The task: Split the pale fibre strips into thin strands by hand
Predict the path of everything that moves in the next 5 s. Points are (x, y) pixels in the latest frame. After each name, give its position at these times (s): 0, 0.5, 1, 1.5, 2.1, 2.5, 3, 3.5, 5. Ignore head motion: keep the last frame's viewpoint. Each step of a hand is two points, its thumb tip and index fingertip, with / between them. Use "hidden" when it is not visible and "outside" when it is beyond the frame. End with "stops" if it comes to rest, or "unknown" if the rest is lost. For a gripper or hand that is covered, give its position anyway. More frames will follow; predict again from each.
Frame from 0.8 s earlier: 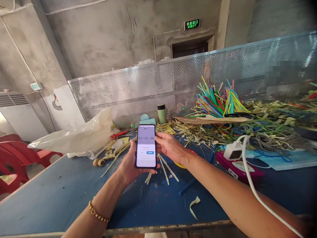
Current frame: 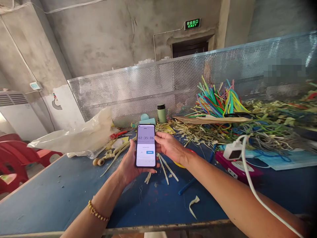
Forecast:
black smartphone: (146, 146) (146, 147) (144, 145) (113, 152) (89, 159) (90, 160) (89, 160) (86, 163) (86, 163)
bunch of pale fibre strips: (161, 167) (161, 167) (161, 167) (161, 167) (161, 167) (161, 167) (161, 167) (161, 167) (158, 154)
left hand: (134, 140)/(155, 147) (137, 138)/(149, 146) (156, 157)/(141, 148) (119, 159)/(108, 153) (99, 163)/(86, 164) (101, 162)/(86, 164) (101, 161)/(82, 164) (135, 150)/(134, 145) (166, 141)/(162, 145)
right hand: (152, 137)/(146, 136) (153, 139)/(147, 137) (150, 142)/(145, 141) (147, 145)/(146, 144) (146, 147)/(146, 146) (148, 147)/(146, 146) (154, 136)/(152, 135) (169, 126)/(167, 130) (159, 136)/(165, 141)

